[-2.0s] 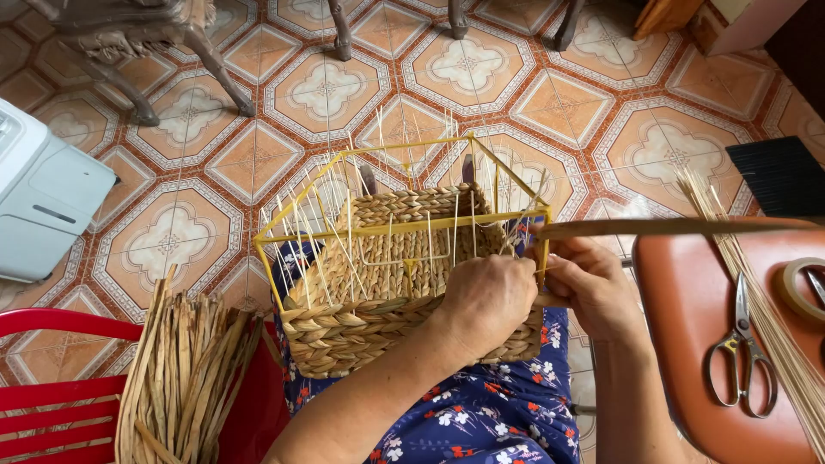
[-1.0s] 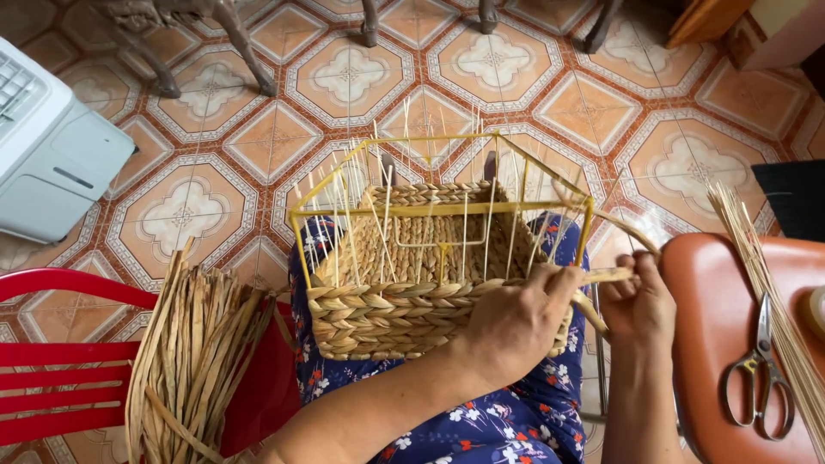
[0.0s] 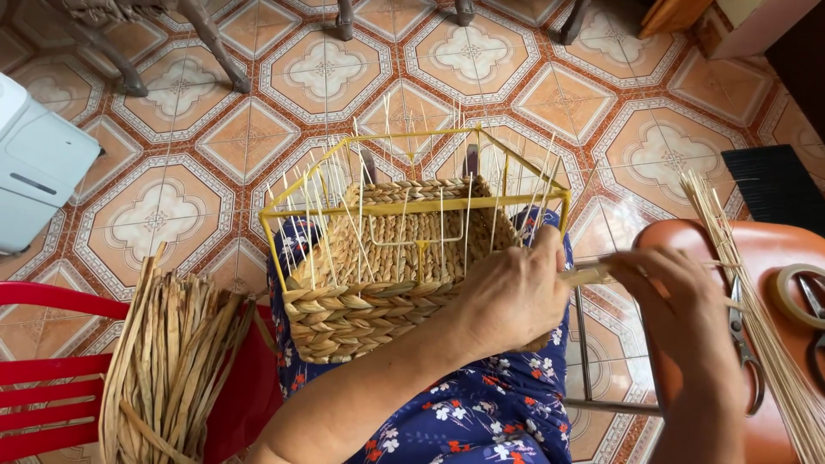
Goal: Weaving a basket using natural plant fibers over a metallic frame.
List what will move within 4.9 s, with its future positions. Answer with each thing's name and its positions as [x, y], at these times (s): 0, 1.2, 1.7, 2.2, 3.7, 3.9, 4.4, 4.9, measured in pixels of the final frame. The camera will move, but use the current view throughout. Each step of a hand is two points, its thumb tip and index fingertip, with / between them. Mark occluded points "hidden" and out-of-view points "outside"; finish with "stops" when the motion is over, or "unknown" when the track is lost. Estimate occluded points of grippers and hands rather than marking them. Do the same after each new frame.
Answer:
woven basket with yellow metal frame: [415, 255] [466, 235] [423, 242] [420, 245] [414, 242] [423, 242] [423, 244] [429, 242]
long dried fiber strand: hidden [370, 347] [357, 349] [360, 348] [353, 273] [449, 244] [340, 101] [459, 248]
short dried fiber strand: [619, 271] [398, 171] [403, 245] [398, 243] hidden hidden [358, 284] [385, 293]
left hand: [551, 274]/[545, 267] [283, 235]/[292, 215] [304, 273]/[297, 249] [296, 263]/[292, 259] [298, 250]/[305, 248] [325, 268]/[331, 256] [311, 256]/[314, 252] [334, 263]/[340, 258]
right hand: [614, 274]/[612, 256] [633, 259]/[617, 238] unknown

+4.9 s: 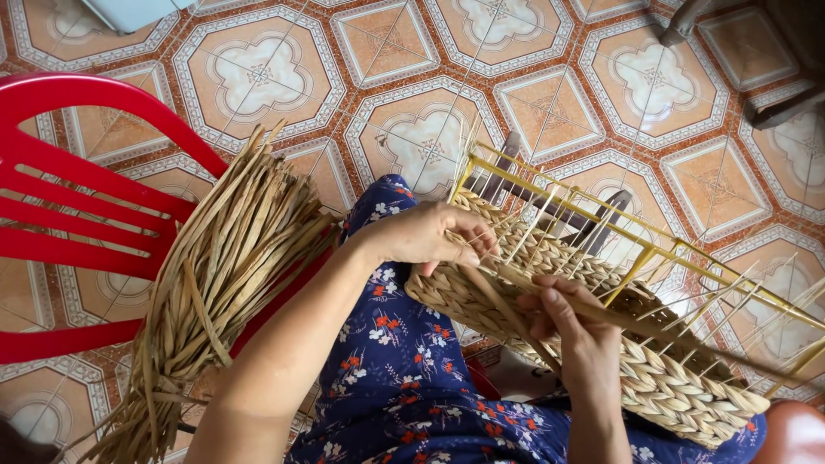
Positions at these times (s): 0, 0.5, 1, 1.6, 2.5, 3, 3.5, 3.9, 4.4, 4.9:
woven basket with yellow metal frame: [599, 303] [605, 297] [605, 296] [606, 296] [620, 300] [614, 298] [620, 301] stops
long dried fiber strand: [632, 329] [572, 309] [549, 339] [525, 336] [551, 318] [677, 186] [594, 343] [602, 331] [583, 338] [552, 335]
short dried fiber strand: [516, 320] [506, 343] [605, 247] [594, 286] [566, 303] [523, 317] [553, 354] [529, 319] [589, 300] [580, 231]
left hand: [476, 258]/[483, 256] [480, 241]/[485, 222] [485, 259]/[484, 255] [493, 263]/[494, 260] [522, 281]/[518, 279] [504, 261]/[507, 262] [523, 277]/[528, 279] [485, 221]/[489, 225] [533, 295]/[541, 278] [532, 270]/[530, 272]
right hand: [551, 295]/[539, 282] [520, 384]/[506, 370] [551, 292]/[536, 263] [553, 299]/[567, 271] [589, 320]/[582, 302] [542, 293]/[529, 277] [591, 330]/[598, 312] [552, 362]/[531, 341] [603, 318]/[585, 295] [568, 309]/[554, 289]

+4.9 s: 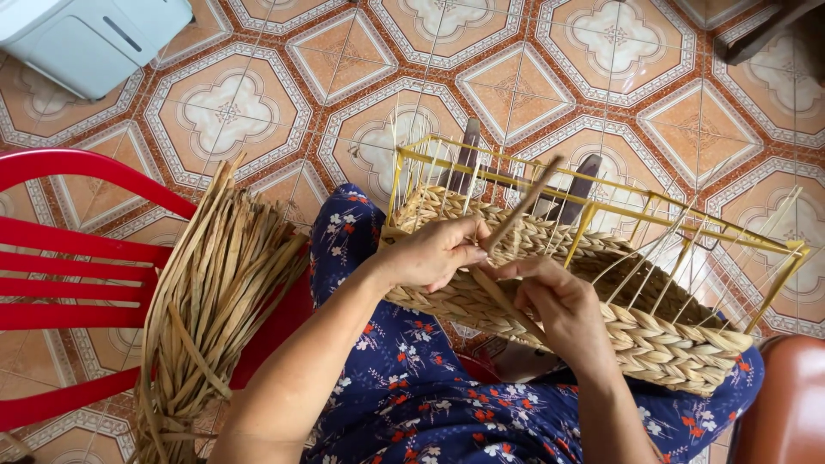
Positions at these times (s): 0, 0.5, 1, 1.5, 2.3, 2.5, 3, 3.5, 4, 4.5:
long dried fiber strand: [516, 312] [524, 316] [531, 327] [657, 256] [628, 239] [646, 314] [623, 303] [542, 307] [537, 290] [567, 365]
short dried fiber strand: [522, 206] [538, 280] [551, 289] [545, 304] [537, 324] [542, 323] [535, 309] [542, 266] [529, 252] [569, 265]
left hand: [484, 253]/[485, 255] [499, 259]/[506, 257] [498, 279]/[509, 212] [506, 268]/[506, 263] [513, 266]/[515, 265] [512, 264]/[520, 263] [526, 264]/[527, 246] [525, 277]/[524, 274] [518, 267]/[516, 264] [530, 269]/[530, 266]
right hand: [526, 284]/[510, 267] [567, 294]/[564, 280] [544, 352]/[556, 301] [649, 267]/[583, 253] [575, 293]/[579, 260] [592, 314]/[600, 274] [560, 353]/[556, 323] [567, 295]/[563, 267] [549, 293]/[548, 279] [585, 294]/[594, 264]

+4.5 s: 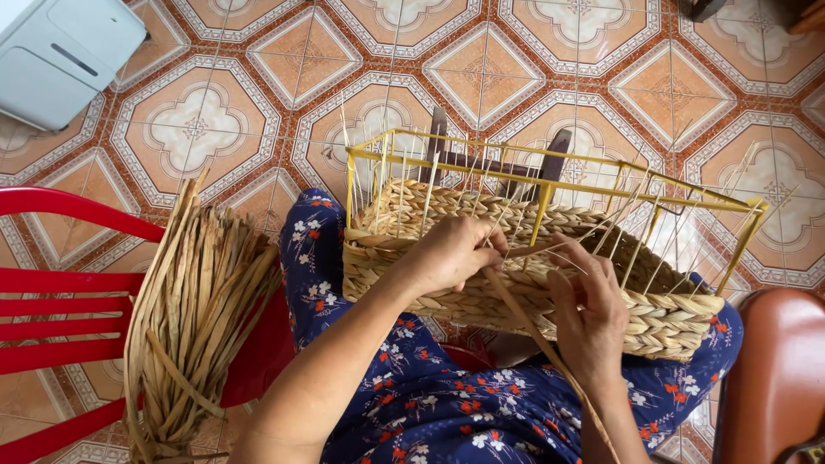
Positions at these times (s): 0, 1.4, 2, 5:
woven basket with yellow metal frame: [539, 247] [527, 264] [537, 259] hidden
long dried fiber strand: [548, 348] [523, 339] stops
short dried fiber strand: [535, 249] [532, 278] [537, 277] hidden
left hand: [499, 257]/[500, 253] [373, 324]/[347, 232] [431, 339]/[430, 246] [130, 315]/[149, 303]
right hand: [552, 276]/[557, 245] [558, 290]/[560, 282] [559, 287]/[562, 279] unknown

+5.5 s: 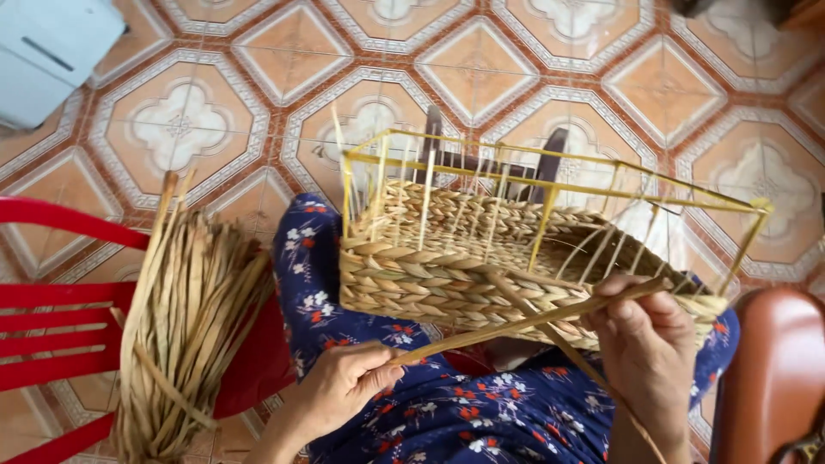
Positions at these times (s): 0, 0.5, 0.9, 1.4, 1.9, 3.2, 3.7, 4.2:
long dried fiber strand: [574, 354] [610, 364] [577, 326] [545, 297] [585, 293] [624, 288] [573, 331] [597, 284]
pale dried fiber strand: [516, 326] [623, 344] [737, 363] [717, 355] [648, 355] [576, 338] [631, 296] [737, 371]
left hand: [399, 369]/[409, 361] [496, 284]/[496, 268] [511, 281]/[507, 273] [510, 277]/[504, 271] [528, 284]/[531, 274] [519, 267]/[521, 259] [535, 300]/[559, 278] [532, 274]/[537, 262]
right hand: [635, 308]/[622, 292] [775, 365]/[766, 345] [562, 295]/[565, 280] [519, 290]/[537, 268] [578, 298]/[562, 286] [640, 277]/[613, 272] [590, 365]/[597, 352] [595, 295]/[586, 267]

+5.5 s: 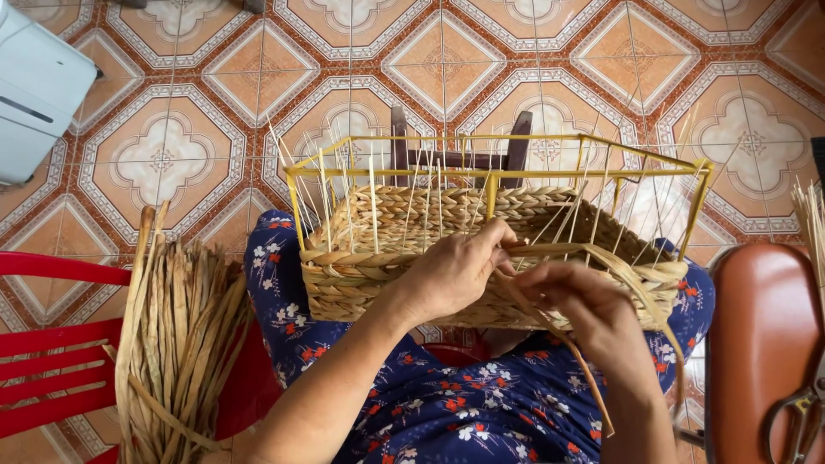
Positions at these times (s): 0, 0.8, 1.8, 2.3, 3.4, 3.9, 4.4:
woven basket with yellow metal frame: [492, 236] [497, 236] [493, 239] [495, 238] hidden hidden [493, 274]
long dried fiber strand: [574, 348] [538, 361] [570, 240] [562, 240] hidden hidden hidden
pale dried fiber strand: [606, 258] [591, 265] [563, 295] [574, 313] hidden hidden hidden
thick dried fiber strand with brown tip: [133, 290] [133, 290] [133, 290] [133, 290] [117, 331] [118, 321] [249, 281]
left hand: [500, 257]/[504, 249] [516, 265]/[518, 265] [527, 268]/[522, 266] [534, 268]/[535, 268] [149, 332]/[150, 323] [121, 337]/[122, 335] [205, 355]/[224, 346]
right hand: [552, 299]/[528, 287] [613, 315]/[667, 246] [578, 273]/[568, 244] [590, 277]/[597, 256] unknown

